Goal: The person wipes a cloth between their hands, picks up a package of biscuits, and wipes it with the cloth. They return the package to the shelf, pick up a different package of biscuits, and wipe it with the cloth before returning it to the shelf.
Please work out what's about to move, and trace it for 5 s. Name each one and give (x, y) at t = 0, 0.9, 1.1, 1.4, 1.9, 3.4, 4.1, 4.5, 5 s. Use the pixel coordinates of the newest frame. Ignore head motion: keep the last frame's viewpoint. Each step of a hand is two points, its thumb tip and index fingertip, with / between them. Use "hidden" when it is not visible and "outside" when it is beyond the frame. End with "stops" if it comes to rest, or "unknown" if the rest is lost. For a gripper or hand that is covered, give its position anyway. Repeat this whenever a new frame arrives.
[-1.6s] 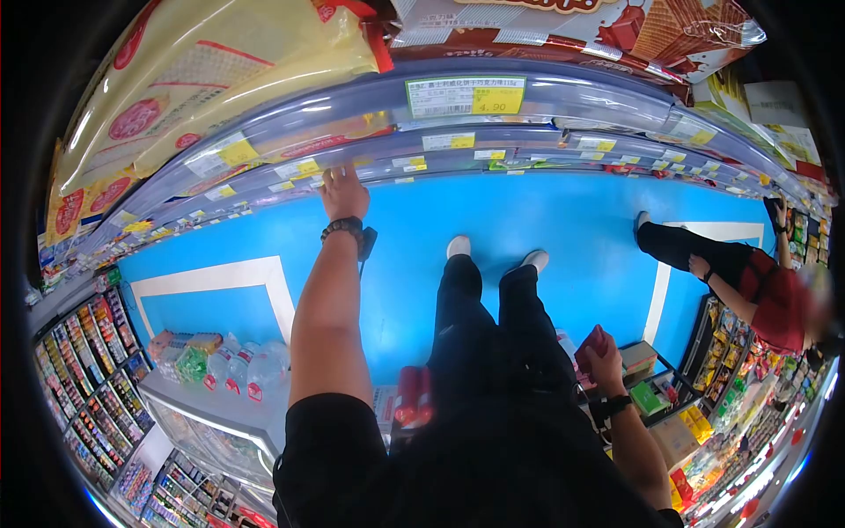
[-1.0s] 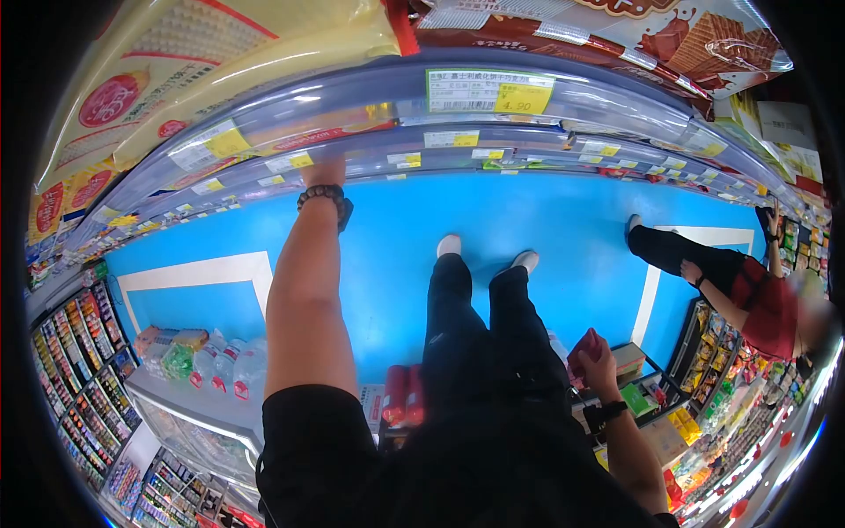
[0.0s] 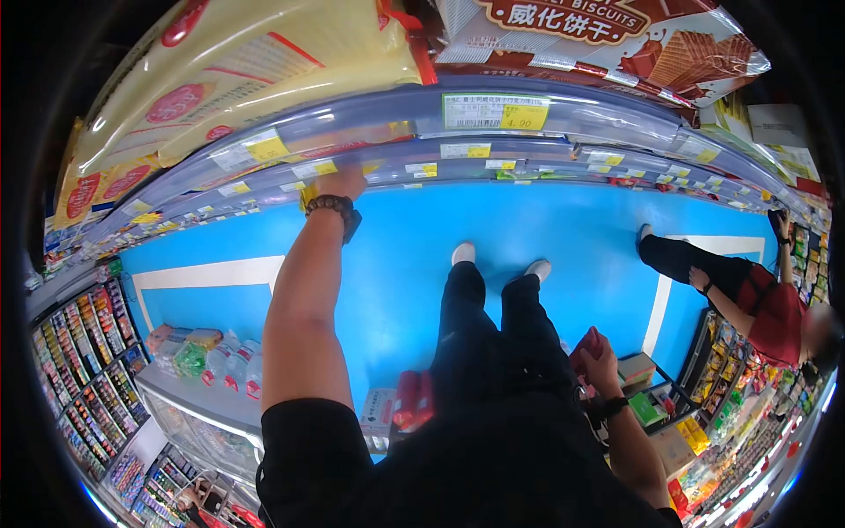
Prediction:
yellow biscuit package: (330, 181) (447, 307) (484, 340) (512, 352) (540, 375) (537, 363) (548, 361) (560, 365) (590, 403)
red cloth: (588, 348) (566, 305) (559, 327) (568, 363) (588, 371) (620, 374) (647, 385) (652, 401) (687, 446)
left hand: (361, 175)/(353, 162) (433, 317)/(413, 276) (463, 349)/(446, 295) (511, 376)/(450, 292) (544, 404)/(482, 309) (484, 378)/(531, 327) (490, 367)/(540, 325) (513, 373)/(560, 333) (564, 418)/(599, 363)
right hand: (583, 352)/(597, 332) (585, 305)/(574, 278) (582, 337)/(548, 287) (597, 386)/(563, 298) (578, 406)/(591, 315) (569, 423)/(588, 421) (579, 441)/(632, 413) (603, 439)/(654, 411) (656, 450)/(768, 387)

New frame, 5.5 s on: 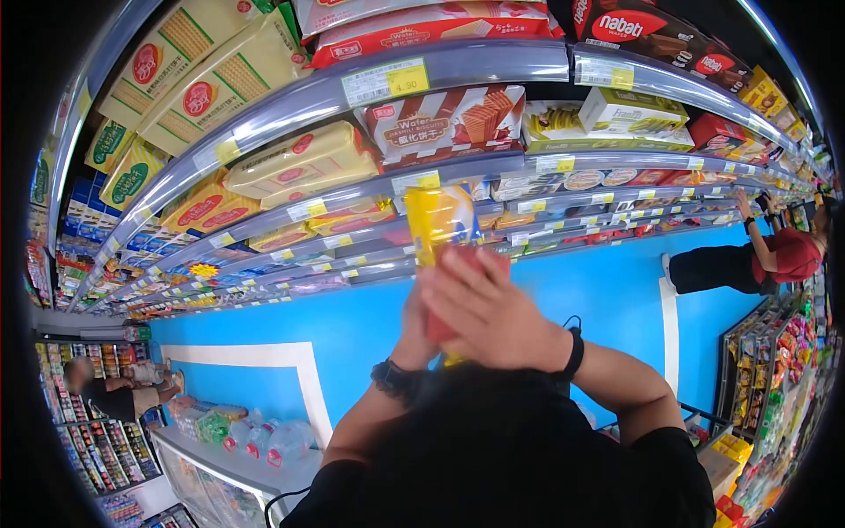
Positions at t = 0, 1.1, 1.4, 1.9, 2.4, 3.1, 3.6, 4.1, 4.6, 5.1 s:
yellow biscuit package: (445, 251) (484, 266) (509, 293) (432, 250) (510, 302) (449, 249) (531, 271) (633, 292) (638, 311) (647, 315)
red cloth: (456, 290) (532, 301) (544, 235) (494, 311) (522, 240) (552, 281) (599, 303) (676, 283) (672, 277) (682, 293)
left hand: (424, 279)/(451, 258) (484, 292)/(464, 239) (509, 317)/(503, 271) (446, 276)/(476, 250) (505, 313)/(521, 285) (467, 291)/(471, 233) (564, 314)/(518, 235) (642, 317)/(621, 257) (616, 285)/(636, 258) (639, 274)/(645, 265)
right hand: (448, 345)/(431, 294) (537, 306)/(528, 261) (548, 273)/(553, 213) (500, 344)/(506, 278) (524, 269)/(524, 192) (564, 277)/(531, 236) (616, 275)/(588, 256) (683, 279)/(672, 253) (686, 264)/(671, 247) (694, 256)/(678, 242)

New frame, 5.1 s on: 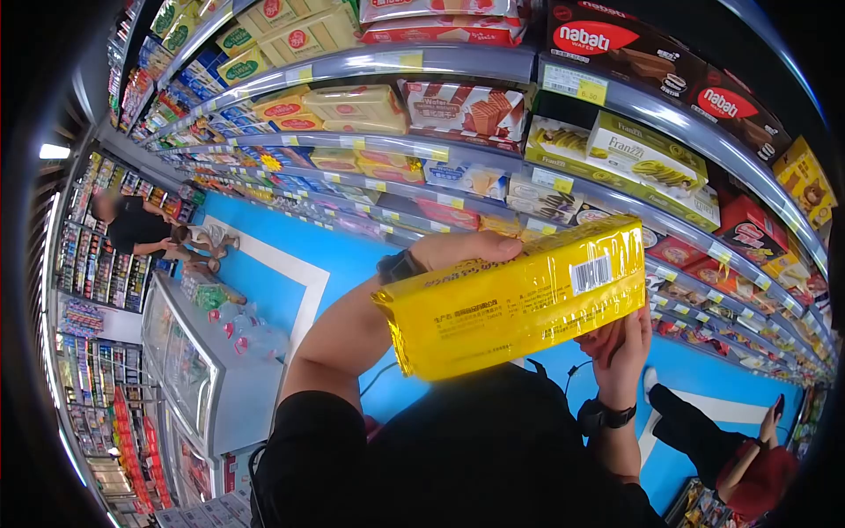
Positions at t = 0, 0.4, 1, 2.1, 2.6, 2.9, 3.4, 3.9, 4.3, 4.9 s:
yellow biscuit package: (515, 298) (523, 290) (523, 282) (531, 273) (531, 204) (510, 213) (538, 260) (543, 277) (527, 316) (485, 270)
red cloth: (607, 338) (614, 333) (612, 327) (614, 320) (615, 313) (611, 310) (586, 281) (583, 277) (579, 257) (511, 320)
left hand: (500, 235)/(544, 258) (501, 225)/(548, 247) (508, 214)/(552, 230) (531, 221)/(566, 245) (505, 193)/(549, 185) (492, 230)/(531, 175) (523, 283)/(518, 231) (523, 270)/(530, 249) (520, 315)/(531, 286) (477, 297)/(474, 264)
right hand: (636, 303)/(625, 282) (649, 308)/(632, 283) (653, 305)/(630, 281) (652, 304)/(631, 280) (650, 303)/(630, 283) (647, 300)/(630, 279) (584, 307)/(576, 250) (578, 307)/(580, 254) (569, 292)/(579, 234) (512, 319)/(509, 300)

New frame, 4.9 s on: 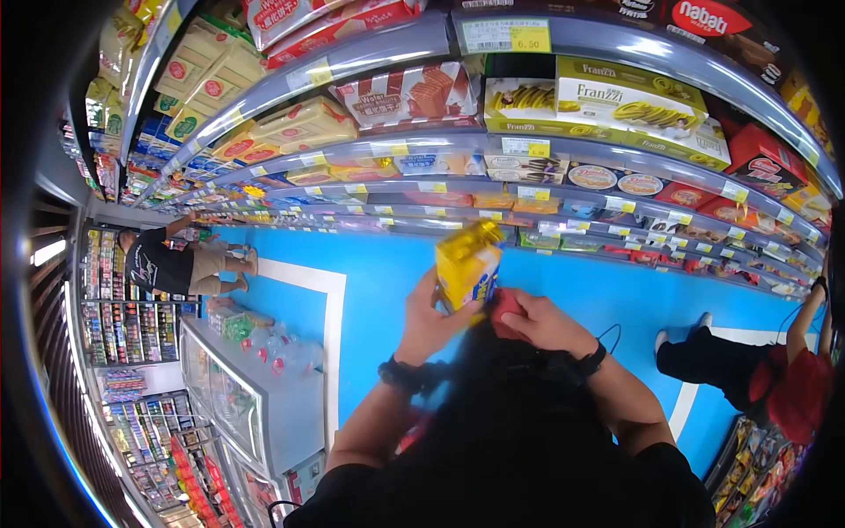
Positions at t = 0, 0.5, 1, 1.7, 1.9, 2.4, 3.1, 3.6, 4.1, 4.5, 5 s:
yellow biscuit package: (467, 268) (377, 228) (378, 205) (372, 205) hidden hidden hidden hidden hidden hidden hidden
red cloth: (508, 313) (536, 279) (533, 334) (522, 344) (520, 352) (513, 356) (508, 356) (514, 362) (504, 362) (514, 361) (504, 359)
left hand: (465, 298)/(454, 265) (374, 232)/(384, 218) (377, 206)/(382, 199) (385, 196)/(381, 198) (387, 196)/(383, 196) (397, 201)/(397, 205) (389, 195)/(388, 198) stops
right hand: (508, 314)/(504, 291) (535, 287)/(540, 272) (540, 324)/(538, 323) (521, 343)/(530, 341) (519, 352)/(529, 350) (512, 356)/(521, 353) (507, 355)/(517, 352) (514, 364)/(523, 360) (501, 359)/(514, 360) (511, 361)/(521, 358) (500, 359)/(513, 358)

